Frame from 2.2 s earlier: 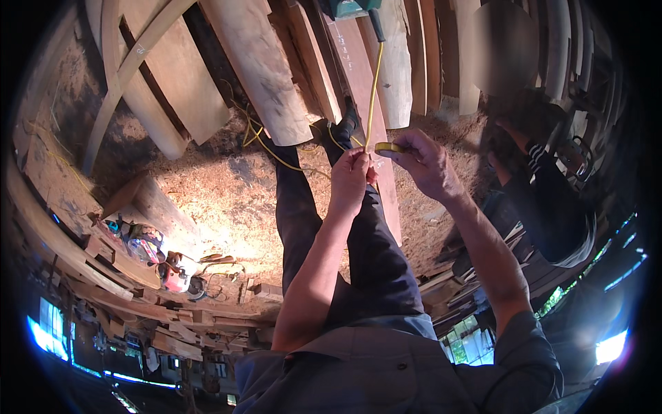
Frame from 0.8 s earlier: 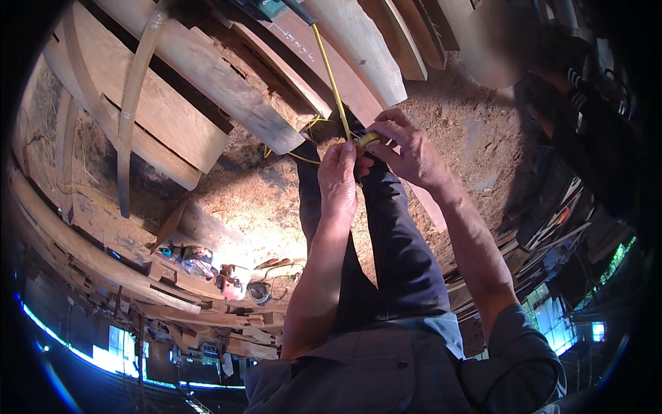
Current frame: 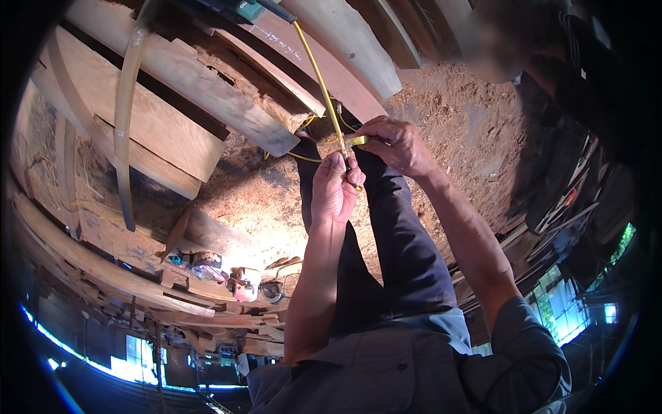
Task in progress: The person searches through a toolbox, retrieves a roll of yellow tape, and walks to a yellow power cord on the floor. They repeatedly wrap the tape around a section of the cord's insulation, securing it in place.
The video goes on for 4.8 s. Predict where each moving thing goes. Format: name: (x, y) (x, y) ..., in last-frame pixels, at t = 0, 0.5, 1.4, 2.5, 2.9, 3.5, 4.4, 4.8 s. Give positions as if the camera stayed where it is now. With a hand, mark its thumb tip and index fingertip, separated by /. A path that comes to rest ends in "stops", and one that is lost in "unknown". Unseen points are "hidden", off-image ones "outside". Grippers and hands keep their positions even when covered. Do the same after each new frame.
yellow tape roll: (358, 141) (330, 147) hidden (343, 136) (325, 132) (362, 130) (326, 137) (352, 136)
yellow power cord: (342, 145) (347, 147) (354, 142) (345, 143) (348, 140) (341, 138) (325, 84) (337, 142)
left hand: (335, 155)/(343, 158) (341, 154)/(354, 143) (354, 149)/(357, 142) (340, 157)/(352, 149) (348, 155)/(354, 143) (339, 151)/(350, 150) (336, 154)/(344, 158) (332, 158)/(344, 153)
right hand: (366, 145)/(359, 134) (342, 152)/(333, 142) (326, 145)/(334, 133) (347, 141)/(333, 129) (343, 113)/(355, 107) (362, 136)/(364, 126) (323, 151)/(337, 131) (359, 137)/(350, 124)

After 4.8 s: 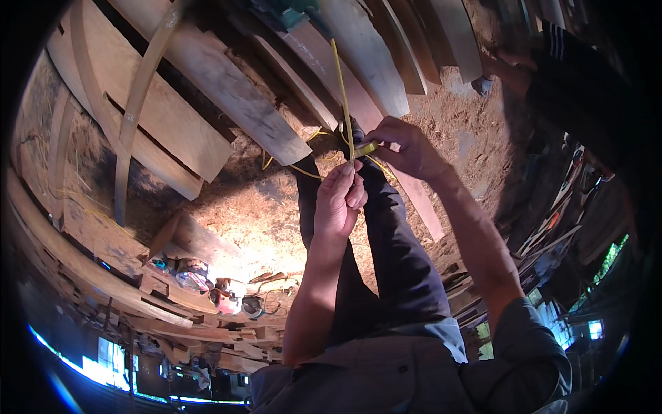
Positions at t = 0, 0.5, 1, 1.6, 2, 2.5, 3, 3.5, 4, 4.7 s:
yellow tape roll: (365, 149) (332, 155) (351, 139) (331, 149) (337, 133) (376, 152) (334, 146) (346, 148) (368, 150) (365, 152)
yellow power cord: (352, 153) (348, 154) (353, 155) (352, 151) (349, 90) (356, 150) (350, 150) (354, 120) (353, 151) (358, 149)
left hand: (347, 168)/(357, 165) (347, 167)/(352, 153) (351, 162)/(359, 156) (346, 168)/(354, 150) (357, 164)/(360, 150) (351, 164)/(359, 161) (344, 168)/(354, 153) (351, 164)/(357, 156) (351, 162)/(354, 161) (350, 161)/(358, 162)
right hand: (372, 151)/(365, 138) (352, 156)/(357, 146) (359, 139)/(364, 129) (344, 156)/(334, 141) (333, 144)/(351, 124) (377, 162)/(378, 155) (336, 162)/(327, 151) (352, 152)/(353, 144) (367, 159)/(368, 147) (371, 154)/(365, 159)

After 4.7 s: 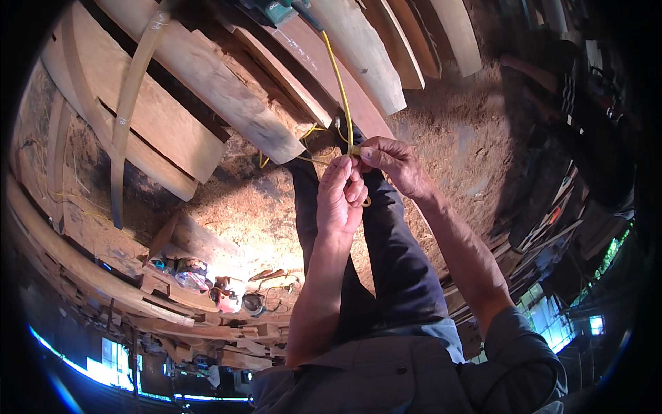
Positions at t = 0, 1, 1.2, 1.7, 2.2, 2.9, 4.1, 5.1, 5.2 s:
yellow tape roll: (358, 150) (372, 151) (372, 155) (369, 155) (362, 159) (371, 152) (579, 346) hidden hidden
yellow power cord: (350, 148) (339, 151) (332, 136) (329, 150) (338, 160) (315, 149) (335, 144) stops
left hand: (342, 160)/(350, 161) (314, 154)/(344, 147) (338, 140)/(340, 142) (325, 154)/(338, 156) (361, 166)/(352, 147) (330, 161)/(323, 153) (553, 373)/(590, 331) unknown
right hand: (364, 152)/(358, 158) (373, 160)/(364, 158) (368, 163)/(363, 162) (369, 166)/(359, 163) (369, 175)/(364, 163) (372, 166)/(361, 154) (568, 369)/(588, 310) unknown

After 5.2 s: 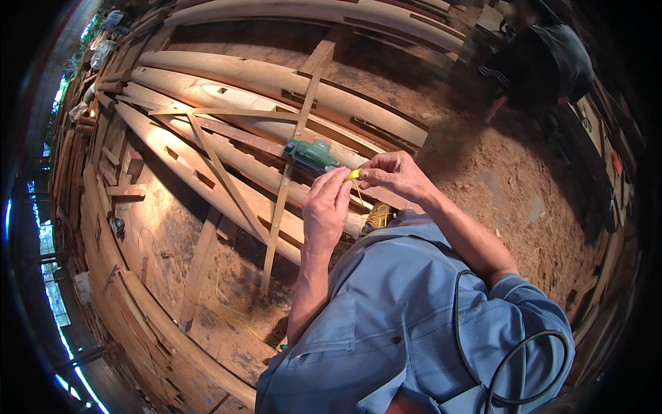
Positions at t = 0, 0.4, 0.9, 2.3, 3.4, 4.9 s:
yellow tape roll: (354, 174) (374, 174) (385, 179) (390, 179) (388, 182) (376, 226)
left hand: (349, 183)/(346, 170) (372, 182)/(367, 165) (384, 185)/(383, 169) (385, 186)/(390, 173) (380, 191)/(386, 178) (374, 228)/(372, 226)
right hand: (364, 174)/(361, 176) (385, 172)/(379, 175) (394, 174)/(388, 177) (398, 177)/(397, 175) (395, 181)/(393, 177) (396, 195)/(391, 206)

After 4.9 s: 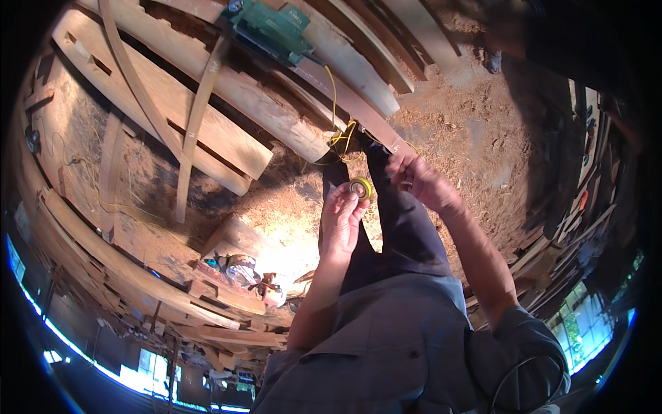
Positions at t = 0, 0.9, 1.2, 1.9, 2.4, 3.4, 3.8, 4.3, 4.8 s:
yellow tape roll: (360, 188) (388, 148) (389, 141) (383, 151) (353, 141) (382, 140) (377, 142) (383, 149) (386, 152)
yellow power cord: (339, 132) (337, 123) (349, 139) (350, 141) (353, 139) (359, 144) stops
left hand: (356, 193)/(354, 184) (342, 123)/(336, 126) (351, 141)/(350, 144) (342, 139)/(350, 144) (344, 144)/(349, 139) (365, 145)/(365, 136) (370, 147)/(367, 135) (365, 142)/(363, 145) (367, 143)/(367, 146)
right hand: (414, 164)/(391, 162) (390, 156)/(393, 150) (391, 150)/(394, 142) (386, 160)/(387, 150) (360, 146)/(359, 136) (389, 136)/(377, 137) (388, 138)/(380, 142) (388, 144)/(382, 144) (386, 148)/(375, 144)

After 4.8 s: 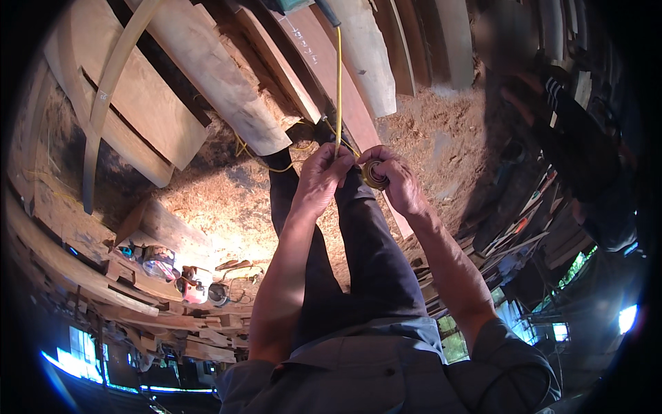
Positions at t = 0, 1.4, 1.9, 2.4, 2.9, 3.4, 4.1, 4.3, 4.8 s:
yellow tape roll: (375, 174) hidden hidden (332, 146) (305, 141) (327, 120) (354, 142) (349, 146) (317, 150)
yellow power cord: (337, 150) (337, 138) (335, 135) (324, 141) (331, 145) (340, 88) (335, 135) (340, 142) (332, 144)
left hand: (351, 156)/(349, 159) (327, 140)/(336, 149) (325, 139)/(329, 140) (319, 149)/(320, 150) (323, 157)/(331, 144) (340, 152)/(343, 141) (333, 147)/(336, 146) (335, 150)/(338, 148) (326, 157)/(337, 141)
right hand: (378, 170)/(360, 158) (349, 154)/(340, 142) (357, 156)/(342, 127) (338, 153)/(337, 139) (326, 147)/(313, 132) (325, 121)/(336, 104) (357, 154)/(355, 143) (345, 157)/(340, 147) (325, 160)/(306, 143)

